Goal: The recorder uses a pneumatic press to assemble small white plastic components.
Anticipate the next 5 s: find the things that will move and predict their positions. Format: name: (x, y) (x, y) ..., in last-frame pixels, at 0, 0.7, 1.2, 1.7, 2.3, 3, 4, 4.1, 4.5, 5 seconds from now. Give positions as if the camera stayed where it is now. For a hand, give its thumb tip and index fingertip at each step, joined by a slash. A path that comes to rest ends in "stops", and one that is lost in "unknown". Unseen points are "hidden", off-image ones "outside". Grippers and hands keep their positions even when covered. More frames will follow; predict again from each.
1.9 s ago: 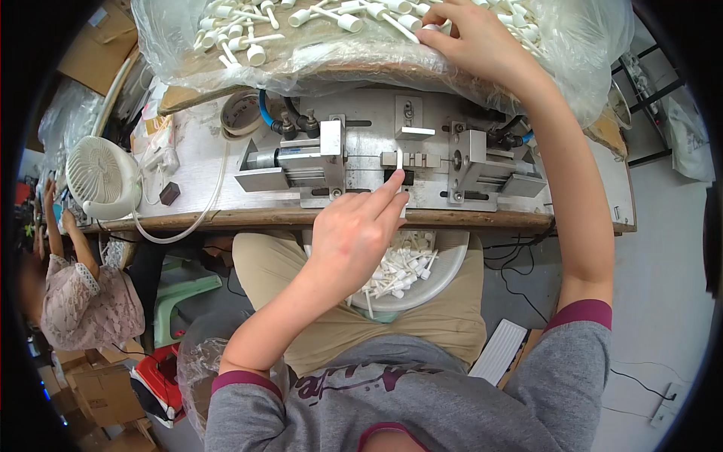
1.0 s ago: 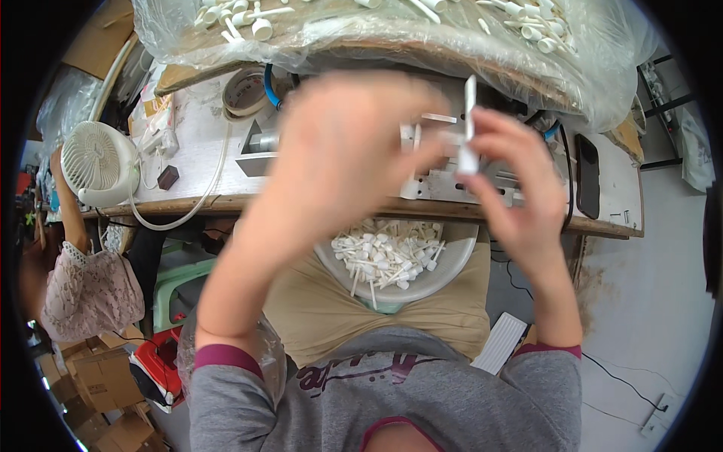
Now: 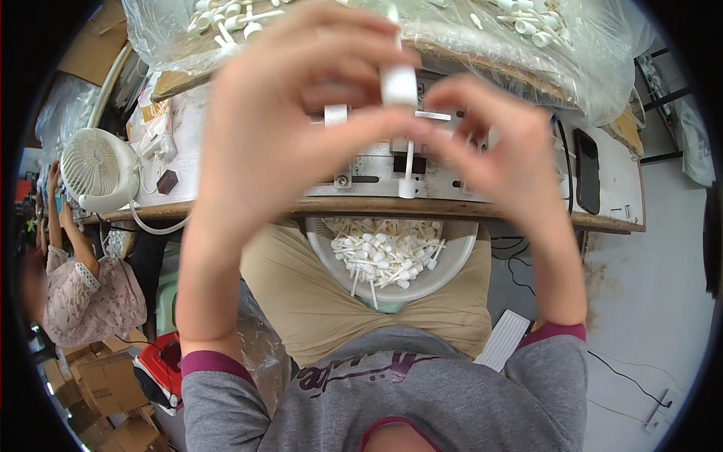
white plastic applicator wand: (396, 70) (423, 137) (400, 213) hidden hidden hidden hidden hidden hidden hidden
white plastic applicator wand: hidden (528, 12) (425, 176) (409, 164) hidden hidden hidden hidden hidden hidden
white plastic applicator wand: hidden hidden hidden hidden (415, 141) (411, 182) hidden hidden hidden hidden
white plastic applicator wand: hidden hidden hidden hidden hidden hidden (401, 149) (408, 153) (412, 137) (412, 133)
left hand: (406, 105)/(416, 59) (417, 199)/(421, 177) outside outside (406, 204)/(413, 181) (397, 37)/(385, 15) (399, 199)/(414, 159) (405, 208)/(413, 181) (407, 199)/(411, 181) (430, 163)/(442, 133)
right hand: (419, 136)/(432, 104) (496, 5)/outside (429, 211)/(430, 190) (412, 200)/(412, 174) outside (444, 196)/(450, 173) outside outside (426, 3)/outside (445, 152)/(441, 118)

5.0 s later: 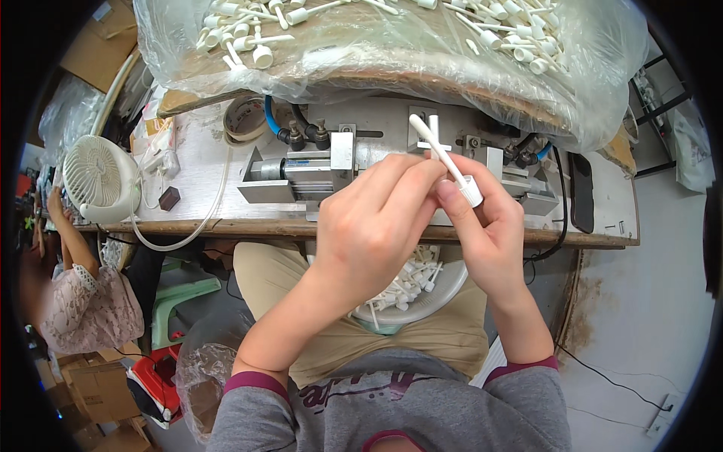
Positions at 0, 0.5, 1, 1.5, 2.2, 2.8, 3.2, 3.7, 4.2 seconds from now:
white plastic applicator wand: (411, 162) (411, 158) (388, 214) (387, 219) (382, 225) (380, 228) (380, 234) (381, 244) (401, 248)
white plastic applicator wand: (452, 166) (507, 159) (407, 177) (416, 186) (409, 196) (408, 191) (410, 188) hidden hidden
small white applicator tip: (472, 46) (472, 46) (472, 46) (472, 46) (472, 46) (472, 46) (472, 46) (456, 102) (435, 169)
left hand: (429, 194)/(441, 166) (403, 214)/(409, 191) (387, 245)/(392, 217) (386, 252)/(389, 224) (379, 256)/(384, 230) (376, 259)/(380, 234) (379, 264)/(381, 237) (385, 272)/(386, 246) (392, 287)/(400, 255)
right hand: (443, 183)/(440, 150) (492, 171)/(492, 130) (412, 216)/(414, 175) (408, 223)/(408, 175) (398, 224)/(402, 182) (404, 225)/(409, 197) (417, 220)/(415, 201) (471, 29)/(478, 29) (428, 180)/(397, 191)

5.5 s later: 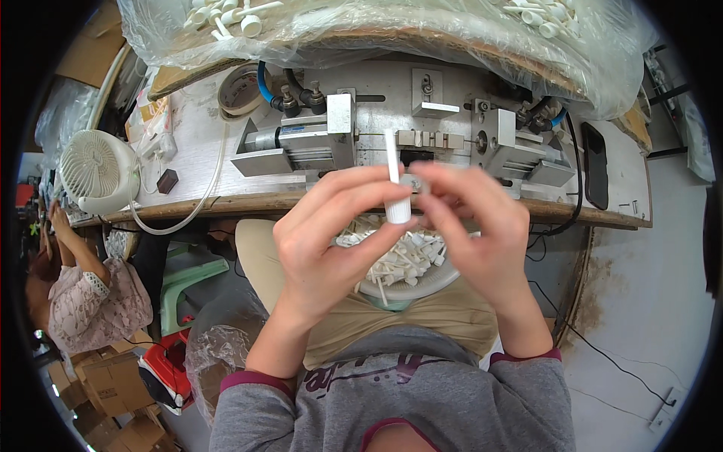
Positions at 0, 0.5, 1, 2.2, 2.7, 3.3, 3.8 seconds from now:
white plastic applicator wand: (395, 184) (410, 231) (413, 231) (419, 146) (421, 132) hidden hidden
small white applicator tip: hidden (435, 184) (424, 204) hidden hidden hidden hidden
white plastic applicator wand: hidden hidden hidden outside (461, 10) (417, 154) (415, 159)
left hand: (399, 220)/(396, 185) (396, 274)/(404, 240) (397, 276)/(401, 246) (415, 211)/(420, 186) (416, 196)/(419, 175) outside outside
right hand: (428, 199)/(419, 161) (444, 155)/(426, 169) (420, 186)/(414, 194) outside (456, 17)/(461, 4) (433, 199)/(429, 184) (414, 191)/(430, 158)

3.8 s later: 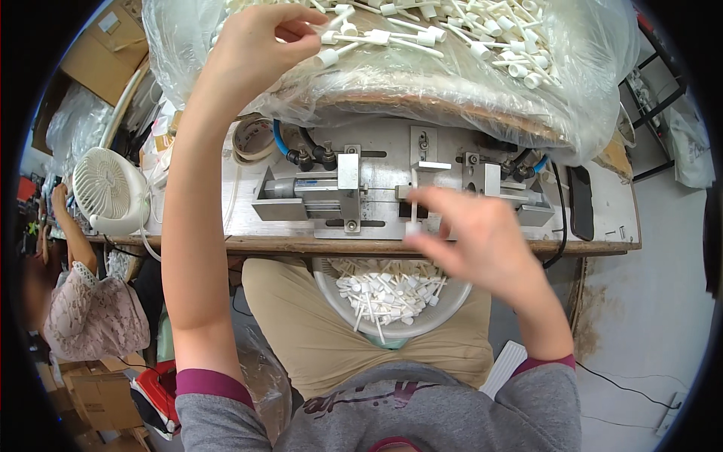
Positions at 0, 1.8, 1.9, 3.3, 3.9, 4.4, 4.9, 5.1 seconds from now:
white plastic applicator wand: hidden hidden hidden (416, 181) (419, 183) (413, 183) (415, 214) (415, 214)
white plastic applicator wand: hidden hidden hidden (471, 48) (488, 101) (451, 57) (438, 206) (415, 214)
left hand: (309, 42)/(319, 24) (388, 42)/(407, 26) (387, 46)/(406, 30) (413, 245)/(418, 221) (408, 225)/(424, 197) (407, 243)/(413, 222) (371, 114)/(373, 81) (353, 46)/(335, 26)
right hand: (412, 239)/(426, 210) (426, 246)/(425, 230) (427, 243)/(424, 230) (466, 53)/(454, 35) (484, 97)/(480, 80) (458, 65)/(452, 53) (438, 237)/(440, 215) (427, 249)/(426, 235)

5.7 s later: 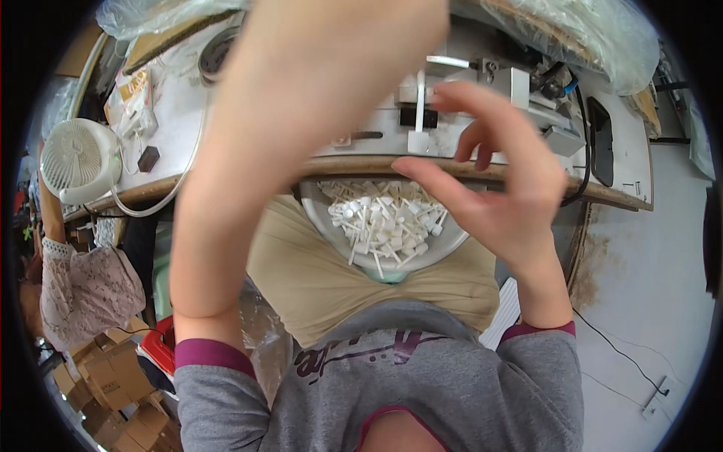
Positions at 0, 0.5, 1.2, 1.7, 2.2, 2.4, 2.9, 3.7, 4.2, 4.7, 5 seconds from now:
white plastic applicator wand: (419, 119) (434, 142) (403, 112) hidden hidden hidden hidden hidden hidden hidden hidden
white plastic applicator wand: hidden (360, 98) (311, 116) (346, 165) (405, 111) (412, 114) (411, 91) hidden hidden hidden hidden
white plastic applicator wand: hidden hidden hidden hidden hidden hidden outside (417, 135) hidden hidden hidden
white plastic applicator wand: hidden hidden hidden hidden hidden hidden hidden (460, 23) (431, 60) (413, 91) (413, 85)
white plastic applicator wand: hidden hidden hidden hidden hidden hidden hidden hidden hidden outside (514, 47)
left hand: outside (375, 128)/(399, 96) (335, 189)/(306, 126) (359, 217)/(346, 182) (404, 166)/(405, 129) (412, 165)/(415, 132) (409, 161)/(414, 133) (426, 76)/(430, 19) (424, 127)/(434, 70) (412, 161)/(417, 134) (423, 162)/(429, 121)
right hand: (412, 161)/(434, 104) (428, 180)/(435, 152) (404, 133)/(407, 97) outside outside outside outside (486, 41)/outside outside (538, 6)/outside (500, 99)/(516, 59)

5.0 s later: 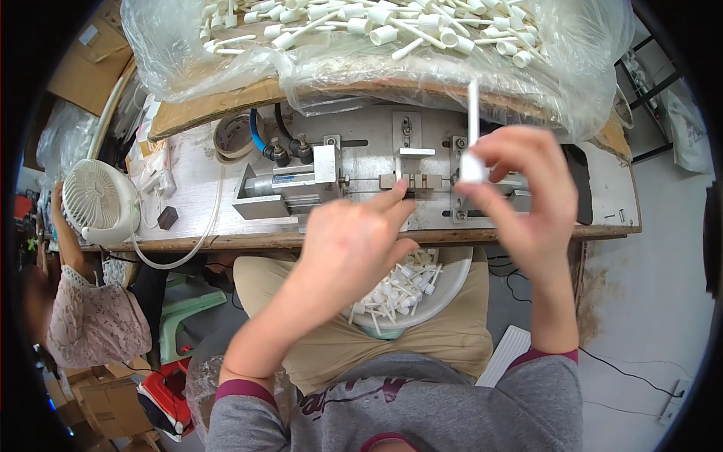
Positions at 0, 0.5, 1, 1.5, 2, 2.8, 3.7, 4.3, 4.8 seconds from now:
white plastic applicator wand: (473, 141) (399, 193) (403, 206) hidden hidden hidden hidden hidden hidden
white plastic applicator wand: hidden hidden (379, 110) (399, 173) (397, 203) hidden hidden hidden hidden
white plastic applicator wand: hidden hidden hidden (425, 27) (436, 156) (397, 186) hidden hidden hidden
white plastic applicator wand: hidden hidden hidden hidden hidden (419, 74) (399, 175) hidden hidden
white plastic applicator wand: hidden hidden hidden hidden hidden hidden (457, 111) (398, 194) hidden
white plastic applicator wand: hidden hidden hidden hidden hidden hidden hidden (427, 38) (396, 178)
left hand: (409, 237)/(413, 203) (383, 28)/(393, 15) (378, 159)/(386, 110) (395, 233)/(399, 214) (410, 125)/(407, 101) (392, 91)/(396, 54) (400, 236)/(404, 211) (411, 47)/(403, 30) (388, 219)/(394, 182)
right hand: (466, 183)/(477, 148) (413, 234)/(410, 224) (414, 184)/(422, 164) (427, 29)/(420, 21) (436, 193)/(441, 164) (412, 233)/(411, 221) (444, 148)/(454, 113) (406, 233)/(406, 219) (424, 175)/(431, 147)

